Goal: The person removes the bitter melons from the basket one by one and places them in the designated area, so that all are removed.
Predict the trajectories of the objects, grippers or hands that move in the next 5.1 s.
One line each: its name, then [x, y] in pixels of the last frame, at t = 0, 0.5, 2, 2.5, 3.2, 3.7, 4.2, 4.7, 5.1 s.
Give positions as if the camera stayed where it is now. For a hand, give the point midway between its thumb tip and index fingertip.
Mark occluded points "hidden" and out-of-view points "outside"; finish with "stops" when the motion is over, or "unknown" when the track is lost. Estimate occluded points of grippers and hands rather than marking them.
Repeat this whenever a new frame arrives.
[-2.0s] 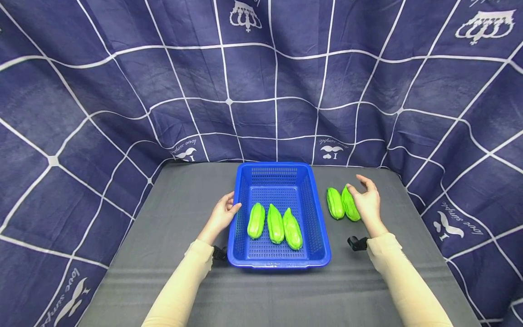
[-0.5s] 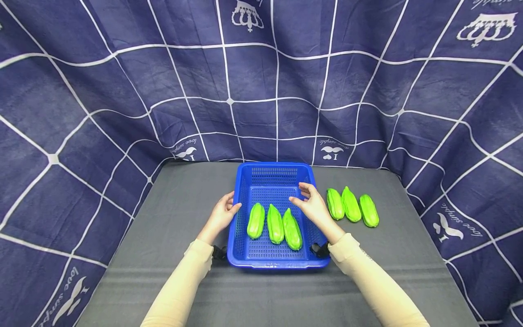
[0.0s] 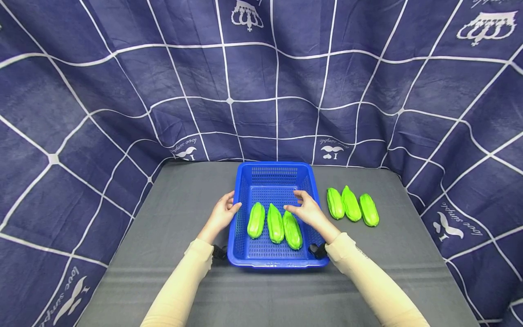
green bitter melon: [293, 231] [293, 231] [291, 223] [296, 201] [322, 187] [337, 192] [340, 209] [341, 225] [342, 234]
right hand: [288, 200] [287, 211] [288, 214] [295, 191] [327, 177] [343, 182] [344, 200] [342, 216] [341, 224]

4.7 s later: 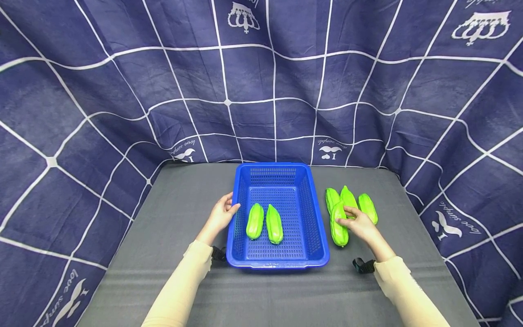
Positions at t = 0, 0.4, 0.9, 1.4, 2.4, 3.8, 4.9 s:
green bitter melon: [339, 225] [341, 234] [341, 241] [340, 241] [336, 238] stops
right hand: [341, 216] [340, 225] [339, 231] [339, 231] [340, 217] [300, 190] [272, 204]

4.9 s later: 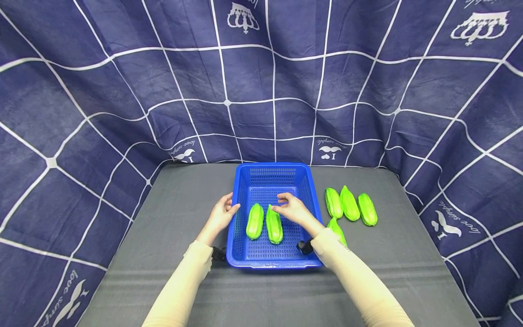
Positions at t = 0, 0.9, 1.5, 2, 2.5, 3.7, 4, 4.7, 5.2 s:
green bitter melon: [274, 225] [274, 224] [274, 225] [274, 224] [275, 221] [293, 191] [305, 189] [341, 202] [354, 223]
right hand: [272, 204] [268, 219] [269, 222] [269, 221] [270, 217] [294, 185] [307, 183] [342, 197] [356, 217]

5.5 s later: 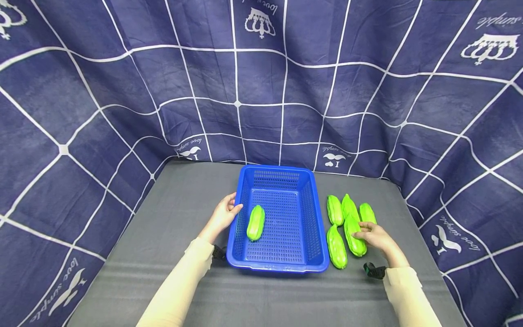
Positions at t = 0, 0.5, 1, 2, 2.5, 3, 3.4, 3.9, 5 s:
right hand: [357, 231] [354, 237] [352, 238] [353, 220] [343, 200] [317, 187] [289, 189] [263, 198] [254, 215]

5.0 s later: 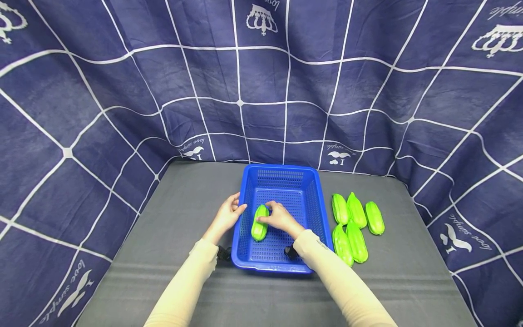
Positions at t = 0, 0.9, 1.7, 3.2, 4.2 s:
green bitter melon: [260, 223] [263, 224] [266, 208] [298, 193] [342, 197]
right hand: [258, 215] [256, 218] [262, 201] [300, 186] [348, 190]

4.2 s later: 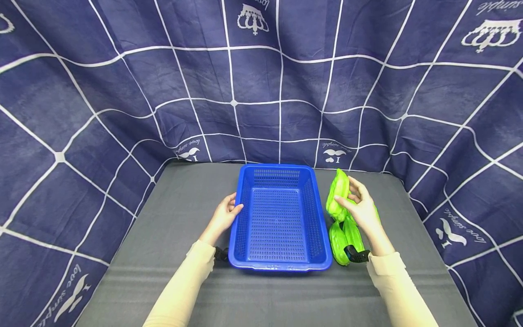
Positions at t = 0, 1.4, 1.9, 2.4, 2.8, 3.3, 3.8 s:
green bitter melon: [337, 194] [373, 229] [375, 241] [373, 247] stops
right hand: [343, 187] [377, 223] [377, 235] [374, 240] [372, 240] [374, 239] [374, 223]

